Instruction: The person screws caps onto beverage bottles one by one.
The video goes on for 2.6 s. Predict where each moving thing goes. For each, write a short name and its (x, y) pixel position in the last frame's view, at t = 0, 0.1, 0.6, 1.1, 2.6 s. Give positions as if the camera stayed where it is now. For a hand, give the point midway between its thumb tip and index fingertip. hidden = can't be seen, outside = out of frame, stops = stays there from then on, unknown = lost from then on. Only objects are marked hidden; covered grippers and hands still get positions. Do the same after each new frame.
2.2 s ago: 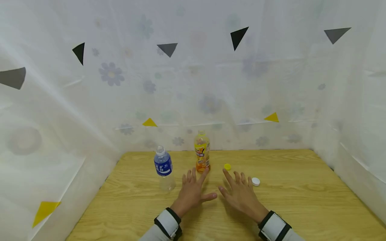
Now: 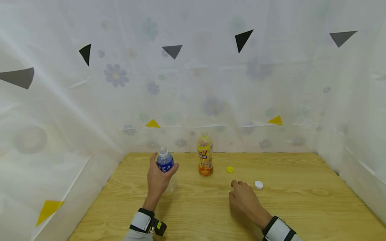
clear bottle with blue label: (166, 170) (167, 170) (166, 169) (172, 167) (206, 173)
left hand: (168, 158) (169, 160) (170, 161) (177, 161) (213, 169)
right hand: (234, 190) (234, 191) (234, 191) (234, 191) (232, 182)

